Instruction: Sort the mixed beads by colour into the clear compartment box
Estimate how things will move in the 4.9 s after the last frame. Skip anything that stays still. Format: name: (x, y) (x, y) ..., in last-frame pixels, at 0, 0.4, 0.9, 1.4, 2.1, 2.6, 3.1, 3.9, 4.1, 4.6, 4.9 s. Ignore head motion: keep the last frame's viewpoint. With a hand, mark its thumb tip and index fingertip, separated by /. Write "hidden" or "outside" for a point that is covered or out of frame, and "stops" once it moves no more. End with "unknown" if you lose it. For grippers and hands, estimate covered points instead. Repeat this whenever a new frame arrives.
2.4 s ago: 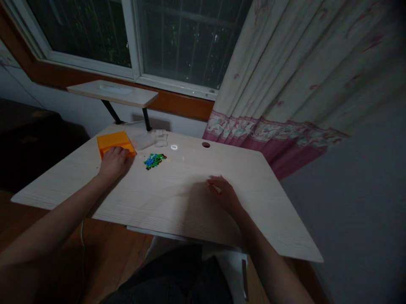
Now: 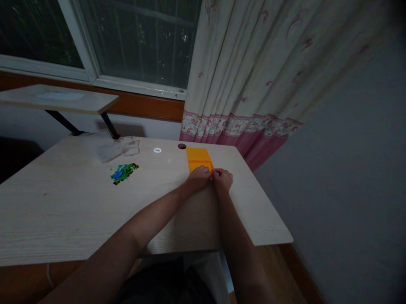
orange plastic box: (200, 162) (201, 161) (201, 163) (201, 163) (201, 163) (202, 162) (208, 159) stops
clear hinged box: (106, 148) (106, 148) (103, 146) (131, 147) (180, 162) (181, 160) (181, 157) (186, 158) stops
clear hinged box: hidden hidden hidden hidden (106, 146) (106, 146) (106, 146) (102, 148) (102, 144) (164, 157) (169, 160)
left hand: (211, 178)/(210, 177) (211, 175)/(210, 173) (119, 146)/(116, 144) (141, 154)/(142, 153) (182, 175)/(184, 175) (183, 176)/(187, 175) (182, 175)/(187, 168) (113, 155)/(113, 154) (115, 151)/(115, 150) (165, 166)/(165, 167) (168, 171)/(171, 171)
right hand: (215, 170)/(215, 170) (217, 172)/(216, 171) (217, 172)/(216, 170) (217, 172)/(216, 170) (216, 172)/(215, 170) (214, 170)/(216, 165) (195, 178)/(192, 172) (198, 175)/(194, 172) stops

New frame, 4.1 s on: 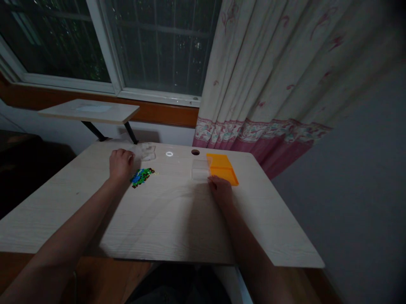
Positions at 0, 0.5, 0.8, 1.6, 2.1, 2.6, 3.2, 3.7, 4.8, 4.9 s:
clear hinged box: (124, 151) (180, 164) (184, 168) stops
glossy clear hinged box: hidden (128, 155) (128, 155) (127, 152) (133, 150) (166, 162) stops
small clear hinged box: (148, 152) (148, 152) (148, 152) (148, 152) (148, 152) (148, 152) (148, 152) (148, 152) (153, 160) (153, 160)
left hand: (134, 157)/(134, 155) (179, 172)/(178, 173) (182, 177)/(185, 177) (135, 160)/(134, 158) (136, 163)/(136, 164) (161, 171)/(159, 174) (165, 169)/(165, 170) (166, 171)/(166, 172) (151, 166)/(154, 165) (151, 167)/(154, 167)

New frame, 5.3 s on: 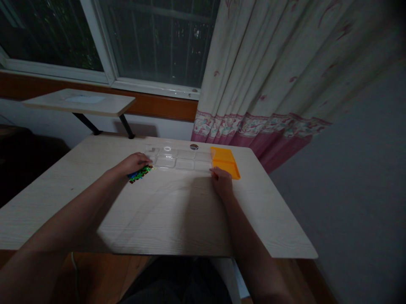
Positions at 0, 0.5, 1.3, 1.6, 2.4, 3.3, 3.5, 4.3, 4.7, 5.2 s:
pile of mixed beads: (140, 174) (140, 174) (141, 174) (143, 173) (146, 174) (150, 177) (151, 179) (186, 189) (190, 190) (186, 188)
left hand: (148, 164)/(152, 164) (139, 158)/(143, 156) (145, 179)/(144, 167) (149, 176)/(149, 166) (153, 178)/(156, 168) (156, 182)/(160, 170) (158, 183)/(162, 172) (192, 195)/(198, 186) (198, 194)/(202, 189) (161, 183)/(164, 173)

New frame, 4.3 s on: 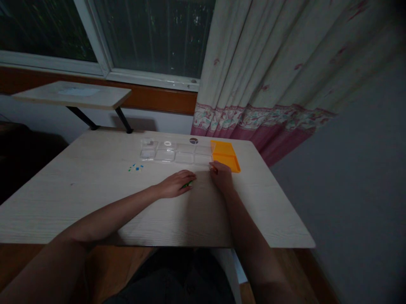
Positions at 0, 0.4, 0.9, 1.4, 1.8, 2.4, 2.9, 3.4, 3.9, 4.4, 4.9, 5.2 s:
left hand: (192, 188)/(198, 180) (198, 188)/(202, 183) (161, 178)/(164, 167) (163, 182)/(167, 169) (192, 189)/(194, 172) (154, 161)/(155, 150) (154, 164)/(157, 161) (152, 169)/(156, 165) (155, 167)/(157, 164) stops

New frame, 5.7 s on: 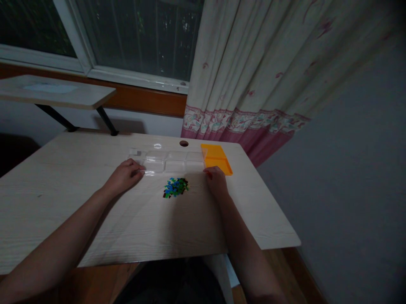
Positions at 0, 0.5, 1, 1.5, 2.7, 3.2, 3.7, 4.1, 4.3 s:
left hand: (143, 173)/(145, 170) (140, 172)/(144, 169) (142, 173)/(144, 165) (173, 201)/(171, 188) (178, 192)/(179, 183) (176, 187)/(177, 184) (172, 181)/(176, 180) stops
right hand: (209, 174)/(203, 171) (207, 174)/(203, 170) (206, 174)/(203, 167) (182, 188)/(180, 182) (196, 168)/(195, 169) (195, 165)/(195, 166) (195, 166)/(193, 167) (183, 189)/(181, 189) (182, 191)/(180, 189)

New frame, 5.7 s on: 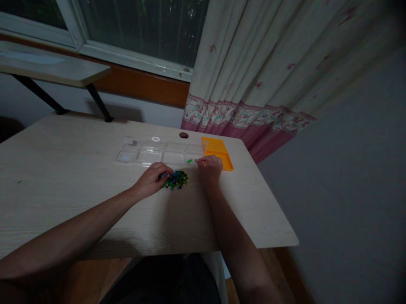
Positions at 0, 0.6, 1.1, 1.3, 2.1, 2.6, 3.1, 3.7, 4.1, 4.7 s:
small green bead: hidden hidden hidden hidden hidden hidden (168, 170) (177, 165) (182, 163) (195, 161)
left hand: (169, 174)/(173, 174) (169, 173)/(173, 174) (172, 188)/(168, 180) (171, 187)/(166, 178) (172, 185)/(167, 181) (173, 179)/(167, 179) (166, 168)/(162, 174) (169, 169)/(163, 179) (168, 169)/(169, 172) (172, 185)/(172, 181)
right hand: (200, 159)/(200, 162) (198, 160)/(197, 162) (197, 159)/(196, 160) (197, 159)/(196, 160) (196, 159)/(194, 161) (193, 160)/(192, 161) (170, 175)/(168, 169) (167, 176)/(166, 176) (184, 164)/(182, 164) (198, 159)/(197, 161)

